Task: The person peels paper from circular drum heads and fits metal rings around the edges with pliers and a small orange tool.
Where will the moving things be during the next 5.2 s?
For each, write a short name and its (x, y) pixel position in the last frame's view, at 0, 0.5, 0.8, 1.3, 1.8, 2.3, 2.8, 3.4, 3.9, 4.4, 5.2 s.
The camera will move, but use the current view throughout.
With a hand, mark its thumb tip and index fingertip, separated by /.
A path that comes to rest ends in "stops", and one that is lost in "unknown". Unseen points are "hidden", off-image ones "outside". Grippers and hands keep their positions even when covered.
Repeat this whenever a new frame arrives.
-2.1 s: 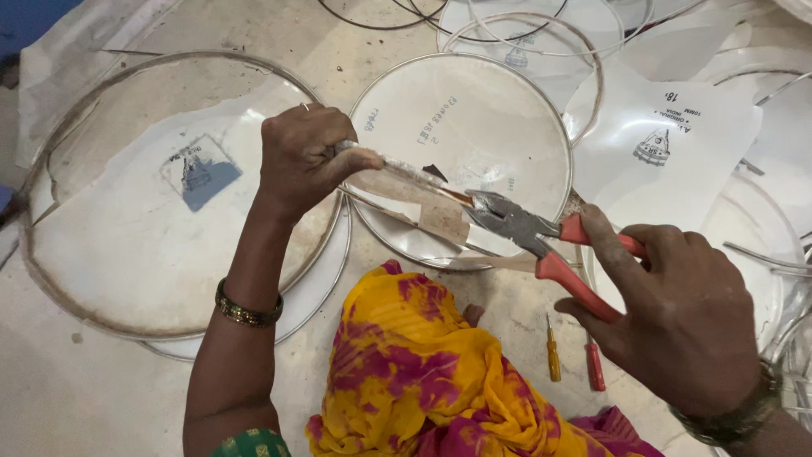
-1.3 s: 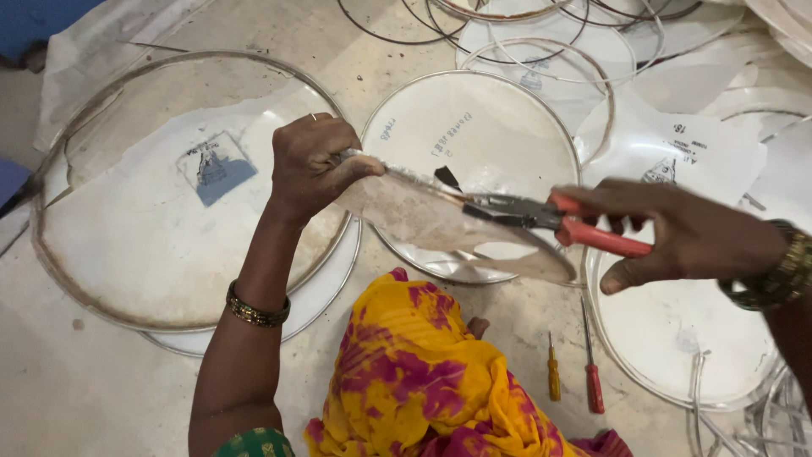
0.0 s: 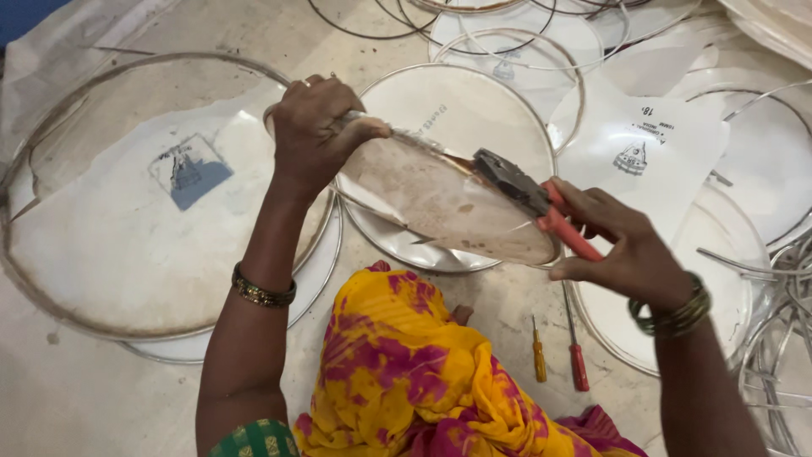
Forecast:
torn drum head with metal rim: (425, 190) (407, 209) (394, 231) (459, 168) (524, 189) (490, 229) (498, 235) (507, 238) (507, 239) (507, 241) (499, 247)
red-handled combination pliers: (535, 203) (539, 213) (509, 303) (529, 321) (566, 332) (545, 327) (541, 305) (532, 302) (532, 302) (532, 302) (488, 369)
small orange-yellow screwdriver: (538, 352) (538, 352) (538, 352) (538, 352) (538, 352) (538, 352) (538, 352) (535, 357) (560, 337) stops
left hand: (396, 131)/(353, 124) (348, 133)/(330, 146) (325, 126)/(309, 125) (417, 133)/(429, 103) (426, 174)/(433, 170) (449, 198)/(447, 206) (467, 209)/(469, 197) (480, 217)/(480, 206) (482, 220)/(480, 207) (489, 221)/(482, 208) (466, 204)/(446, 180)
right hand: (555, 278)/(560, 182) (506, 269)/(526, 215) (473, 317)/(509, 269) (492, 342)/(527, 292) (518, 395)/(500, 359) (478, 417)/(472, 375) (476, 411)/(494, 372) (518, 386)/(523, 377) (469, 338)/(496, 317) (490, 321)/(496, 313) (467, 400)/(479, 388)

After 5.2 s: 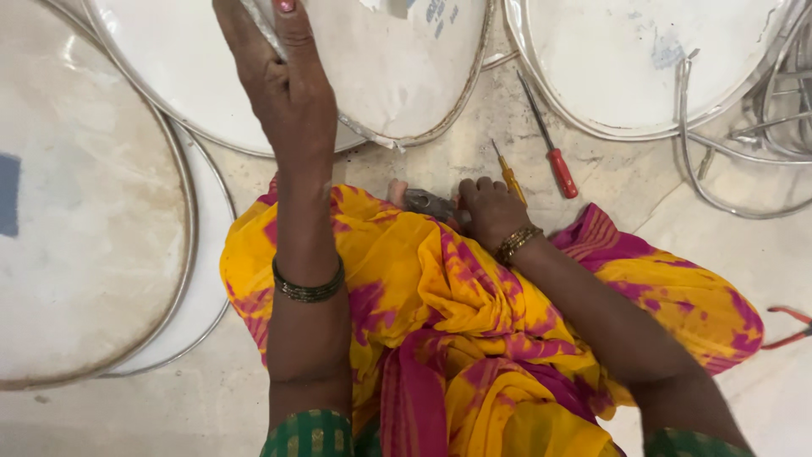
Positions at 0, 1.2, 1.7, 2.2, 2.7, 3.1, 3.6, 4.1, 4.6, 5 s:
torn drum head with metal rim: (387, 44) (375, 49) (374, 55) (369, 56) (356, 60) (361, 55) (366, 54) (358, 55) (247, 33) (205, 29)
red-handled combination pliers: (450, 211) (476, 233) (465, 189) (449, 179) (448, 169) (444, 167) (439, 162) (427, 192) (466, 177) (622, 136)
left hand: (286, 4)/outside (269, 22)/outside (274, 19)/outside (270, 21)/outside (225, 23)/(219, 7) (250, 28)/(249, 14) (254, 24)/(248, 16) (263, 24)/(258, 13) (125, 38)/(102, 35) (116, 59)/(80, 62)
right hand: (455, 221)/(464, 202) (497, 280)/(487, 270) (474, 232)/(476, 201) (463, 214)/(472, 200) (473, 200)/(470, 175) (488, 197)/(478, 173) (475, 169)/(465, 127) (451, 214)/(437, 170) (471, 197)/(454, 162) (615, 155)/(609, 135)

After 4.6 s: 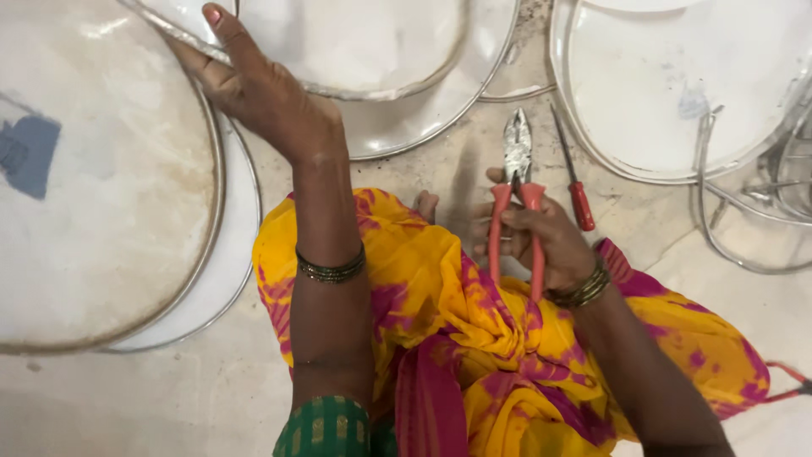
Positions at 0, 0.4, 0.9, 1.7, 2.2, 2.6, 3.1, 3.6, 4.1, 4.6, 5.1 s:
torn drum head with metal rim: (324, 25) (284, 15) (322, 18) (320, 36) (361, 51) (376, 57) (464, 37) (540, 52) (651, 74) outside (650, 241)
red-handled combination pliers: (518, 193) (657, 176) (681, 168) (552, 199) (496, 228) (501, 232) stops
small orange-yellow screwdriver: (532, 205) (532, 205) (532, 205) (532, 205) (532, 205) (532, 205) (542, 191) (552, 179) (770, 179) outside outside
left hand: (215, 11)/(183, 4) (204, 29)/(156, 26) (235, 25)/(163, 9) (210, 59)/(152, 13) (226, 74)/(185, 32) (308, 34)/outside (453, 60)/outside unknown
right hand: (507, 214)/(490, 178) (641, 194)/(635, 174) (667, 186)/(668, 181) (537, 240)/(533, 219) (497, 262)/(497, 232) (560, 204)/(563, 202) (535, 206)/(544, 197) (538, 188)/(545, 179) (679, 148)/(663, 146) outside outside

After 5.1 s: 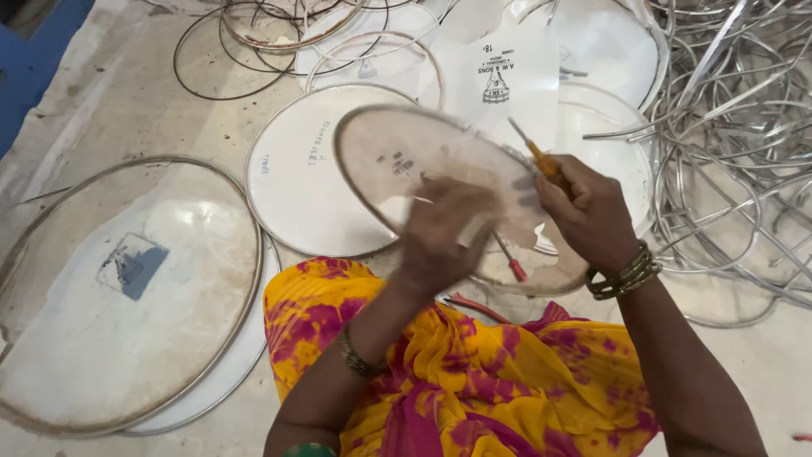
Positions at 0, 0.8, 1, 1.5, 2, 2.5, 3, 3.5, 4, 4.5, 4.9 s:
torn drum head with metal rim: (469, 197) (478, 195) (477, 195) (473, 194) (472, 200) (474, 209) (478, 214) (465, 175) (466, 227) (468, 217) (455, 164)
small orange-yellow screwdriver: (540, 157) (545, 153) (537, 152) (524, 146) (524, 141) (509, 159) (490, 176) (503, 116) (489, 182) (486, 176) (513, 94)
left hand: (508, 212)/(507, 198) (434, 151)/(420, 145) (433, 153)/(419, 147) (434, 155)/(419, 148) (438, 160)/(418, 156) (434, 174)/(415, 168) (429, 175)/(410, 168) (438, 136)/(415, 136) (435, 196)/(412, 185) (437, 186)/(414, 179) (449, 109)/(422, 115)
right hand: (539, 177)/(538, 164) (559, 179)/(555, 143) (547, 183)/(545, 155) (539, 176)/(533, 150) (545, 157)/(527, 134) (541, 178)/(518, 153) (512, 192)/(490, 181) (525, 134)/(515, 112) (511, 189)/(492, 196) (509, 176)/(494, 188) (516, 102)/(524, 88)

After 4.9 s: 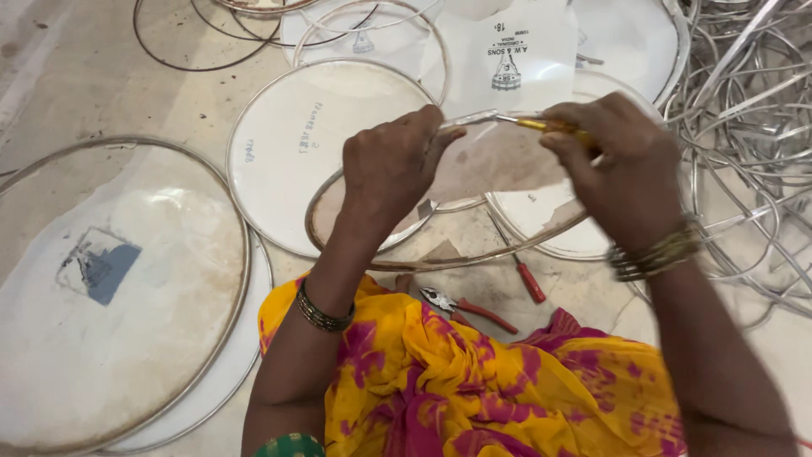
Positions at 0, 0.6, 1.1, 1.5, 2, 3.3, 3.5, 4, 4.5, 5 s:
torn drum head with metal rim: (463, 190) (454, 179) (460, 197) (482, 270) (472, 287) (448, 176) (437, 177) (460, 100) (453, 170) (497, 170)
small orange-yellow screwdriver: (543, 126) (475, 131) (515, 140) (535, 226) (479, 262) (449, 123) (448, 121) (453, 143) (452, 205) (477, 221)
left hand: (461, 130)/(428, 132) (437, 141)/(404, 128) (446, 146)/(416, 141) (462, 238)/(436, 221) (441, 263)/(415, 244) (406, 123)/(396, 118) (395, 122)/(390, 115) (433, 199)/(422, 171) (469, 145)/(436, 114) (490, 166)/(487, 151)
right hand: (539, 129)/(548, 112) (471, 147)/(484, 136) (529, 151)/(540, 146) (547, 229)/(533, 216) (497, 250)/(480, 271) (461, 140)/(477, 134) (459, 135)/(472, 125) (459, 149)/(468, 122) (463, 210)/(462, 188) (466, 234)/(467, 221)

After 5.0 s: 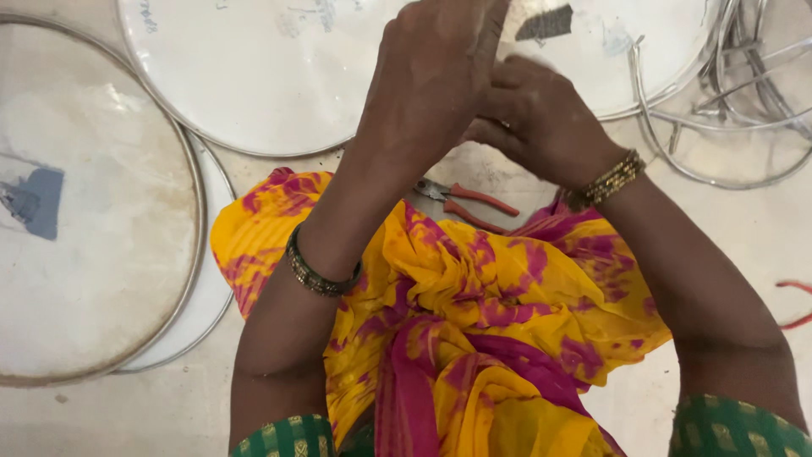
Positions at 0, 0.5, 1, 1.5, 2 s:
torn drum head with metal rim: (514, 32) (506, 24) outside outside (353, 9)
small orange-yellow screwdriver: (484, 120) (502, 135) (568, 202) stops
left hand: (501, 24)/outside (495, 17)/outside outside outside outside
right hand: (461, 135)/(463, 112) (529, 123)/(521, 126) (458, 214)/(465, 204) (450, 215)/(456, 204) (461, 202)/(473, 192)

